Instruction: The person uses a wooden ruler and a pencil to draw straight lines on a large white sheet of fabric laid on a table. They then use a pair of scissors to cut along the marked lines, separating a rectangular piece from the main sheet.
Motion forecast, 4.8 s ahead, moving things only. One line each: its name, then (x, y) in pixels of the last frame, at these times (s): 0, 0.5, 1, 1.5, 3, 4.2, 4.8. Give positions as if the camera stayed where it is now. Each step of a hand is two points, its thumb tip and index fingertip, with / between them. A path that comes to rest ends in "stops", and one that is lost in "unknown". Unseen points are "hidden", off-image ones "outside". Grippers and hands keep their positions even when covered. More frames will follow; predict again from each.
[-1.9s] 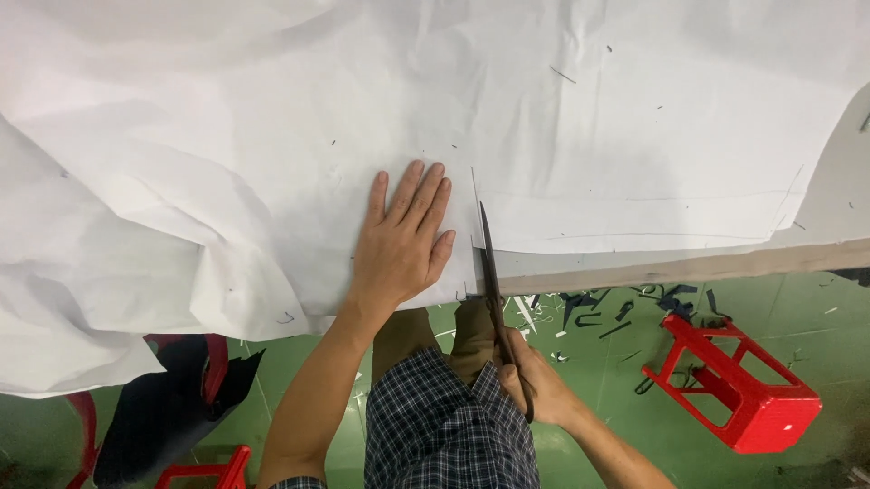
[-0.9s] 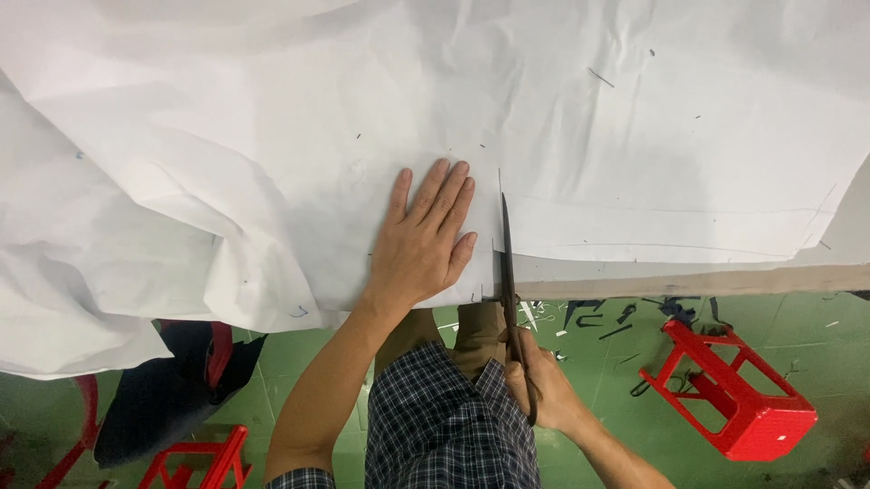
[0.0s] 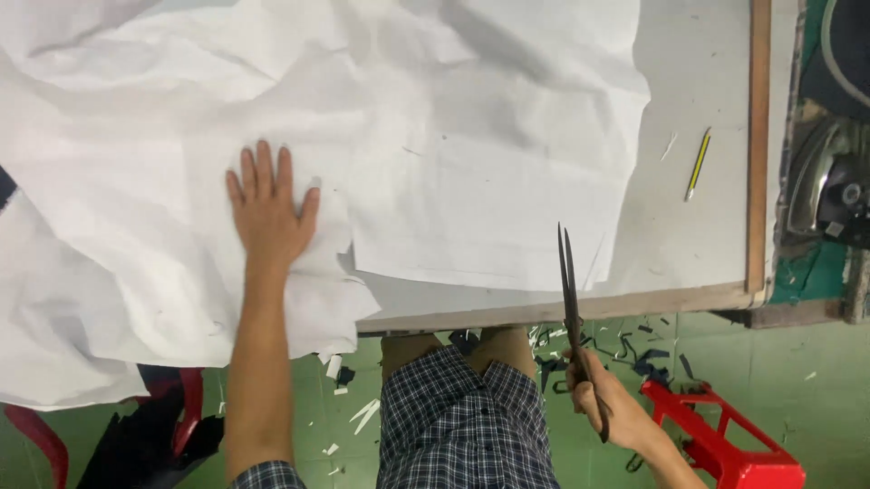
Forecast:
large dark tailor's scissors: (572, 323) (722, 261) (691, 243) (692, 240) (649, 240) (655, 234) (616, 240)
left hand: (313, 189)/(283, 148) (618, 287)/(572, 255) (642, 273)/(592, 260) (639, 271)/(590, 258) (566, 258)/(534, 247) (567, 259)/(531, 250) (568, 259)/(525, 257)
right hand: (576, 378)/(556, 357) (779, 290)/(745, 289) (752, 263)/(719, 258) (754, 250)/(724, 257) (702, 258)/(685, 257) (708, 254)/(691, 249) (665, 261)/(655, 255)

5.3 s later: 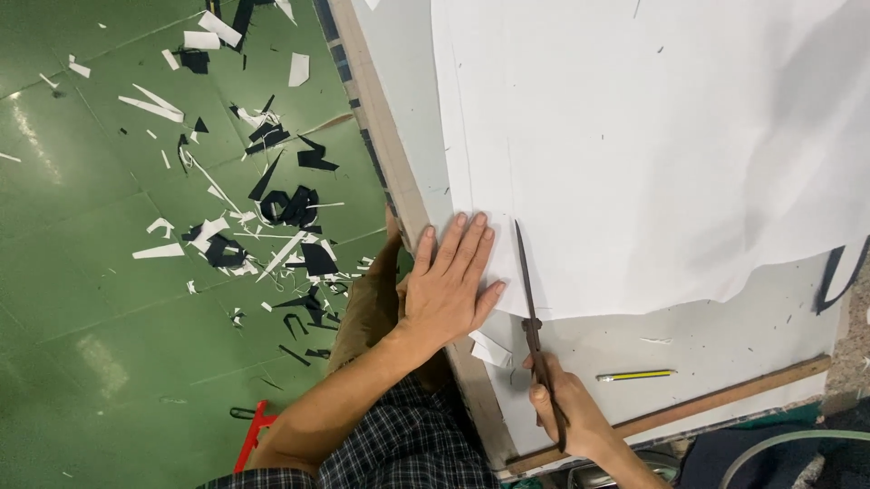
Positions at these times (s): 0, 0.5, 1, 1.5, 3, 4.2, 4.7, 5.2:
large dark tailor's scissors: (531, 326) (531, 320) (529, 292) (527, 288) (523, 244) (516, 198) (515, 203) (513, 181)
left hand: (506, 281)/(493, 227) (502, 283)/(494, 233) (495, 153)/(495, 91) (496, 150)/(493, 88) (495, 151)/(484, 82) (484, 31)/outside (484, 34)/outside (483, 29)/outside
right hand: (535, 383)/(521, 375) (539, 379)/(515, 360) (533, 357)/(510, 343) (527, 349)/(513, 347) (515, 298)/(512, 311) (514, 252)/(504, 277) (506, 256)/(505, 280) (507, 229)/(491, 251)

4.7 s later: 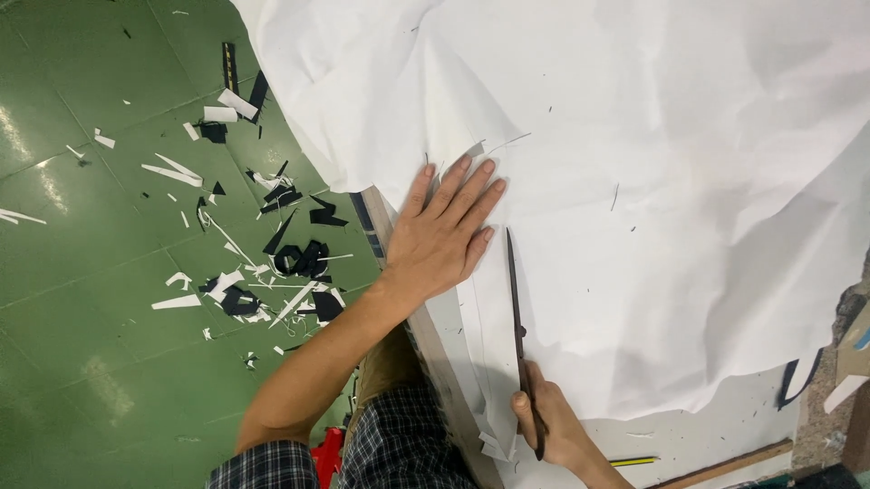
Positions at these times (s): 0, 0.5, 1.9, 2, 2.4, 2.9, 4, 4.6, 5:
large dark tailor's scissors: (519, 333) (518, 323) (561, 401) (563, 413) (521, 352) (504, 329) (504, 319) stops
left hand: (494, 228)/(505, 179) (494, 227)/(496, 172) (514, 293)/(531, 238) (510, 275)/(521, 219) (490, 250)/(498, 199) (489, 251)/(490, 195) stops
right hand: (514, 392)/(512, 397) (515, 383)/(500, 374) (569, 463)/(558, 442) (576, 477)/(555, 438) (544, 408)/(505, 391) (509, 391)/(489, 371) (502, 377)/(485, 363) (492, 378)/(483, 367) (499, 378)/(486, 361)

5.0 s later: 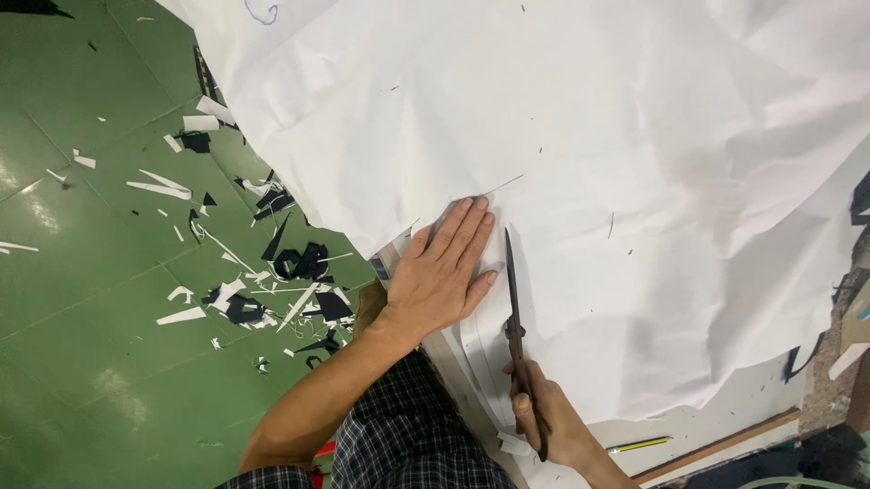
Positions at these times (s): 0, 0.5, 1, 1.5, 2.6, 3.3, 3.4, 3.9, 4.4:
large dark tailor's scissors: (515, 331) (511, 305) (518, 308) (656, 354) (564, 470) outside outside outside (535, 472)
large white fabric sheet: (544, 160) (544, 160) (544, 160) (537, 140) (636, 243) stops
wide white fabric strip: hidden hidden hidden (487, 329) (497, 340) (511, 354) stops
left hand: (497, 271)/(492, 213) (496, 271)/(491, 212) (499, 271)/(494, 213) (508, 362)/(553, 360) (504, 413)/(493, 369) (488, 437)/(496, 435) (494, 446)/(500, 440) (513, 425)/(518, 390) (507, 418)/(509, 383)
right hand: (517, 395)/(500, 371) (510, 366)/(495, 343) (518, 369)/(506, 352) (626, 385)/(677, 372) outside outside outside outside outside

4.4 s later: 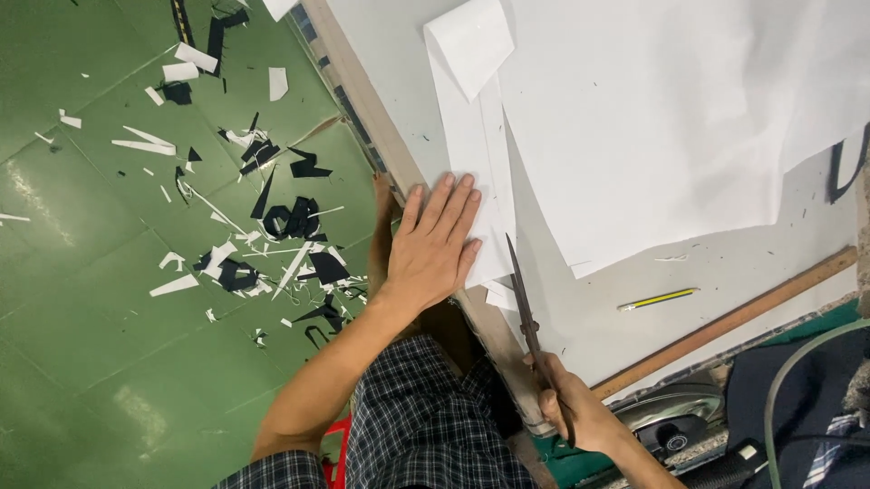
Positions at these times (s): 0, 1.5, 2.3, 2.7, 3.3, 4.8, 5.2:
large dark tailor's scissors: (529, 329) (518, 289) (517, 306) (516, 303) (509, 254) (503, 253) (495, 234)
wide white fabric strip: (476, 149) (477, 149) (477, 130) (478, 128) (479, 129) (465, 142) (461, 136)
left hand: (482, 239)/(479, 189) (478, 230)/(473, 194) (482, 181)/(473, 120) (482, 180)/(475, 118) (478, 176)/(473, 118) (463, 146)/(459, 74) (463, 142)/(455, 71)
right hand: (544, 386)/(518, 370) (527, 349)/(509, 330) (526, 367)/(503, 343) (513, 359)/(503, 337) (506, 309)/(493, 312) (515, 310)/(489, 301) (489, 287)/(481, 280)

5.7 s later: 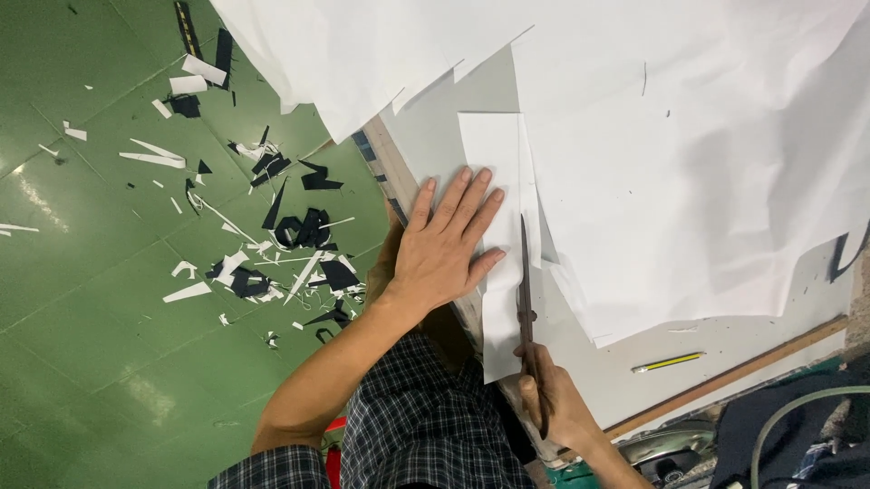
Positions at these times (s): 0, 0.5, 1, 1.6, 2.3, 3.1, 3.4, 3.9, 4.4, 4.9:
large dark tailor's scissors: (526, 316) (525, 280) (529, 269) (532, 242) (632, 266) (713, 241) (704, 225) (707, 236) stops
wide white fabric strip: (503, 242) (501, 237) (505, 244) (505, 241) (496, 236) (502, 247) (505, 238) (574, 340) (530, 274) (510, 246)
left hand: (506, 252)/(502, 188) (503, 241)/(493, 180) (501, 192)/(500, 130) (501, 190)/(496, 127) (515, 159)/(505, 111) (462, 270)/(454, 233) (487, 254)/(505, 238) (555, 318)/(568, 320) (479, 213)/(501, 196) (486, 166)/(466, 152)
right hand: (522, 379)/(509, 360) (523, 345)/(504, 326) (527, 342)/(507, 319) (526, 313)/(509, 295) (575, 323)/(602, 295) (674, 296)/(697, 273) (668, 283)/(687, 261) (583, 365)/(591, 355) (472, 340)/(518, 329) (441, 329)/(497, 300)

